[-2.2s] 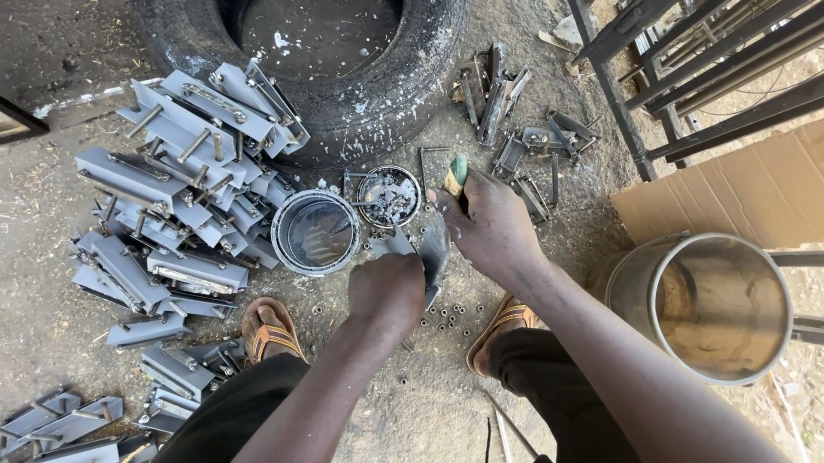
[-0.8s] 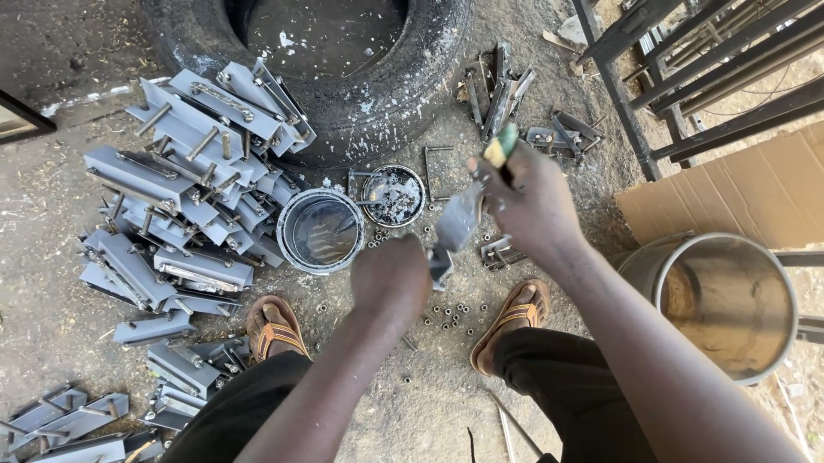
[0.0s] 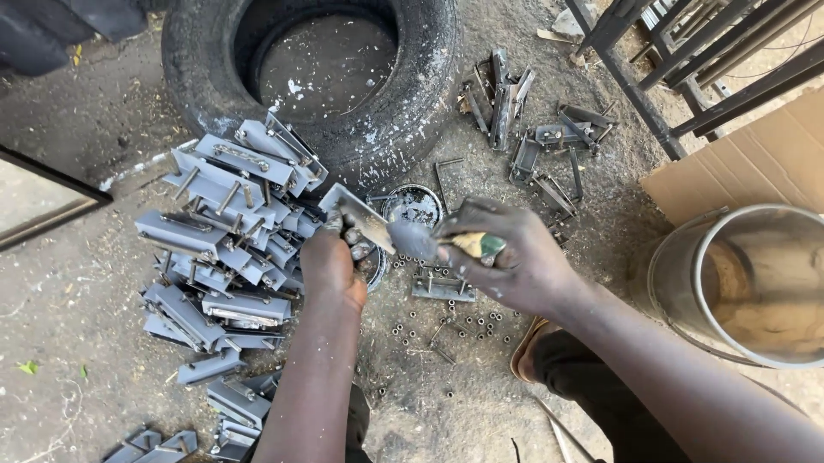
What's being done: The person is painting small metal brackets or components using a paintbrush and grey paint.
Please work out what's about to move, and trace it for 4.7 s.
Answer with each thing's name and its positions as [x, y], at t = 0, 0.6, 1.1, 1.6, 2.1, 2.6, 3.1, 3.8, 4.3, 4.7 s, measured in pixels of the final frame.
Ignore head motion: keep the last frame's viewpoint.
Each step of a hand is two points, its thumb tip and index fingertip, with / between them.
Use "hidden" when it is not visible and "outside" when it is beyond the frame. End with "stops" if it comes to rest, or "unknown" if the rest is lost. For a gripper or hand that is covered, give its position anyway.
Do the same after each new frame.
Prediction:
paintbrush with green-tipped handle: [444, 242] [396, 238] [396, 240] [387, 214] [393, 201] [481, 144] [455, 208] hidden hidden hidden
grey painted angle bracket: [359, 219] [350, 222] [348, 221] [362, 215] [377, 223] [354, 209] [339, 196] [353, 217] [354, 212] [337, 224]
left hand: [330, 235]/[350, 236] [323, 241]/[332, 245] [329, 236]/[345, 239] [341, 237]/[356, 234] [355, 234]/[362, 232] [331, 221]/[342, 213] [309, 196]/[328, 188] [342, 211]/[356, 238] [339, 203]/[361, 224] [320, 217]/[325, 226]
right hand: [453, 244]/[442, 235] [411, 249]/[405, 236] [406, 246]/[398, 234] [404, 229]/[394, 213] [403, 213]/[394, 197] [502, 122]/[492, 130] [467, 197]/[460, 202] [437, 324]/[430, 328] [445, 338]/[436, 326] [423, 320]/[423, 318]

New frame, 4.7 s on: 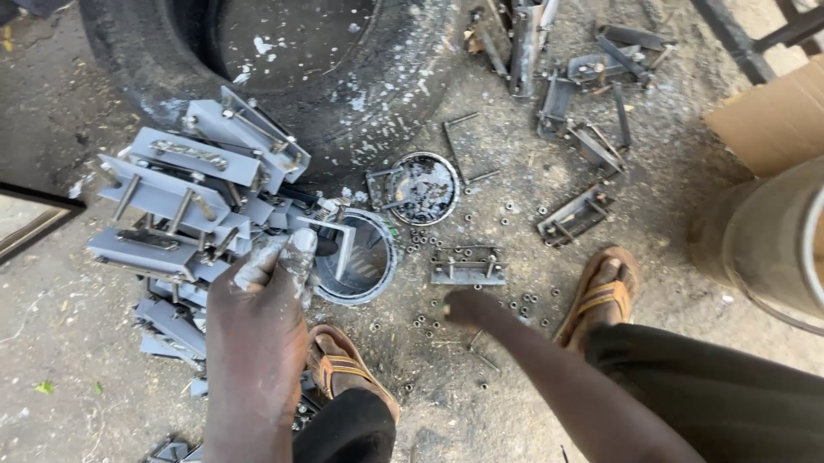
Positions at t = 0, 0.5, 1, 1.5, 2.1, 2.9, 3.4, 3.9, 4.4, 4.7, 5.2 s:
paintbrush with green-tipped handle: hidden hidden hidden [397, 169] [713, 307] [597, 296] [600, 291] [608, 299] [603, 306] [603, 302] [574, 302]
grey painted angle bracket: [327, 247] [344, 365] [340, 356] [332, 337] [385, 278] [366, 267] [364, 267] [375, 272] [375, 283] stops
small flat metal strip: hidden hidden hidden hidden [536, 216] [467, 322] [468, 314] [482, 301] [476, 313] [486, 299] [468, 323]
left hand: [301, 245]/[313, 249] [248, 433]/[239, 411] unknown
right hand: [451, 313]/[452, 309] [389, 188]/[392, 190] [386, 188]/[389, 191] [400, 183]/[418, 180] [617, 297]/[592, 285] [507, 323]/[499, 307] [506, 314]/[494, 296] [514, 310]/[503, 294] [520, 312]/[504, 295] [532, 315]/[508, 304] [500, 328]/[486, 309]

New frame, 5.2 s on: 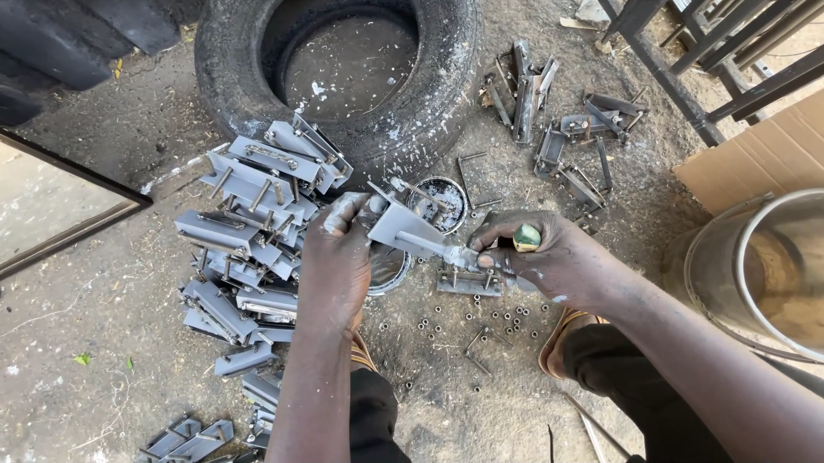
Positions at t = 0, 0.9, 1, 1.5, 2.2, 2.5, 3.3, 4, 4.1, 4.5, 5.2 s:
paintbrush with green-tipped handle: [527, 247] [509, 210] [505, 210] [487, 242] [516, 233] [510, 234] [540, 232] [552, 234] [550, 234] [562, 255] [537, 276]
grey painted angle bracket: [406, 229] [429, 218] [428, 220] [441, 230] [440, 238] [445, 236] [461, 257] [456, 234] [454, 232] [453, 246] [457, 257]
small flat metal strip: [460, 257] [450, 241] [449, 240] [454, 250] [461, 259] [457, 262] [469, 285] [448, 263] [451, 263] [449, 279] [442, 288]
left hand: [379, 206]/[385, 199] [386, 217]/[394, 202] [387, 219]/[395, 205] [387, 216]/[398, 208] [404, 220]/[410, 204] [410, 223]/[418, 211] [415, 227]/[426, 213] [394, 225]/[410, 219] [419, 240]/[402, 211] [427, 242]/[404, 203] [425, 250]/[406, 205]
right hand: [480, 264]/[472, 251] [483, 227]/[501, 165] [482, 225]/[502, 165] [474, 257]/[470, 189] [483, 271]/[468, 205] [488, 258]/[477, 198] [498, 258]/[486, 241] [502, 223]/[500, 220] [498, 219]/[500, 219] [501, 228]/[510, 226] [482, 251]/[472, 238]

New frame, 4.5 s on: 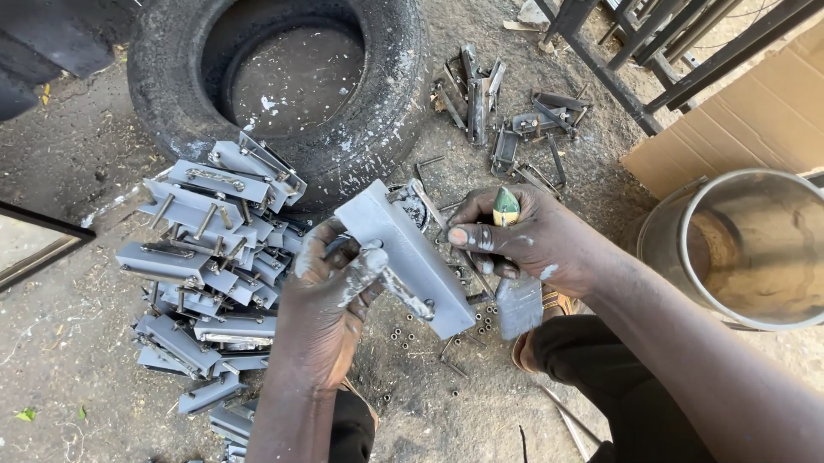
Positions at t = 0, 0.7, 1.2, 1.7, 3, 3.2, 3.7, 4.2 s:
paintbrush with green-tipped handle: [512, 260] [490, 283] [495, 265] [494, 257] [496, 259] [494, 258] [493, 251] [361, 313]
grey painted angle bracket: [406, 260] [410, 271] [414, 251] [411, 249] [413, 246] [410, 244] [415, 244] [242, 326]
small flat metal strip: [404, 293] [398, 304] [401, 273] [400, 270] [397, 253] [396, 258] [401, 248] hidden
left hand: [377, 259]/[353, 219] [375, 267]/[355, 222] [391, 288]/[370, 237] [412, 279]/[403, 235] [393, 294]/[395, 256] [405, 305]/[400, 261] [411, 291]/[406, 249] [216, 357]/[226, 333]
right hand: [451, 238]/[460, 235] [432, 263]/[424, 250] [436, 245]/[434, 236] [433, 248]/[422, 232] [434, 236]/[428, 225] [428, 239]/[425, 227] [431, 249]/[426, 241] [315, 320]/[305, 301]

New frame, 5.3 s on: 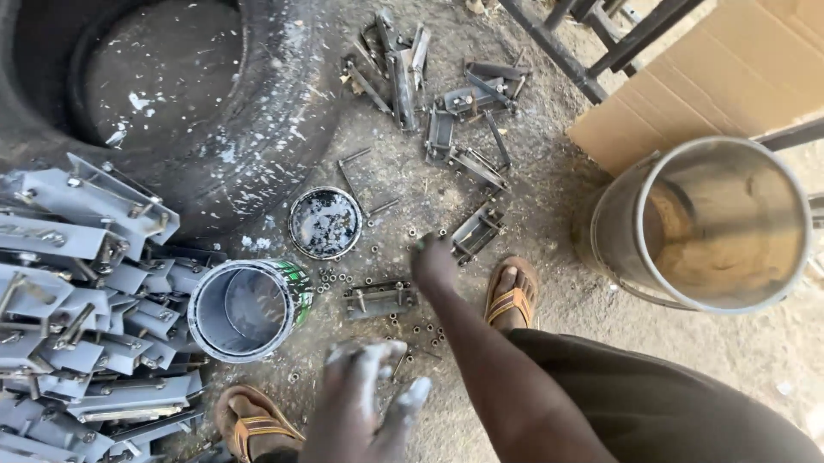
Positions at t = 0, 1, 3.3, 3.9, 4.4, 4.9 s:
paintbrush with green-tipped handle: hidden [370, 215] [351, 208] stops
rusty angle bracket with loose straps: [496, 76] [496, 76] [501, 68] [519, 135] [518, 200] [496, 198]
bare steel bracket with bolts: [469, 99] [469, 99] [474, 100] [511, 193] [540, 235] [508, 226]
left hand: [413, 395]/[397, 352] [431, 405]/[411, 352] unknown
right hand: [414, 247]/[424, 245] [392, 176]/[378, 183] [483, 98]/[490, 78] [524, 173]/[527, 158] [559, 217]/[542, 202] [549, 187]/[513, 188]

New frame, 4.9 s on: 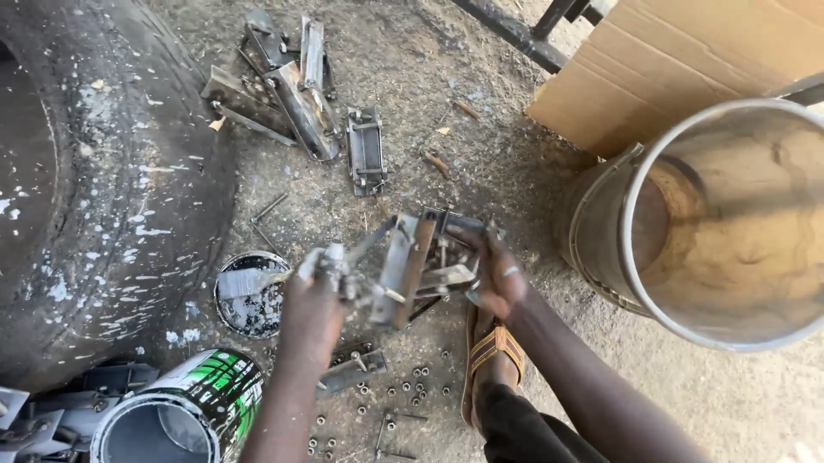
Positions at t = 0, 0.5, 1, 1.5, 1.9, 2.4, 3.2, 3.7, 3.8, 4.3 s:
rusty angle bracket with loose straps: [404, 270] [377, 253] [341, 239] hidden hidden hidden hidden hidden hidden hidden
bare steel bracket with bolts: [453, 264] [444, 293] [456, 264] stops
left hand: [347, 256]/[345, 256] [371, 284]/[366, 272] [359, 286]/[336, 250] outside/[192, 431] outside outside outside outside outside outside
right hand: [486, 218]/[444, 223] [458, 261]/[454, 259] [443, 218]/[442, 205] outside outside outside outside outside outside outside

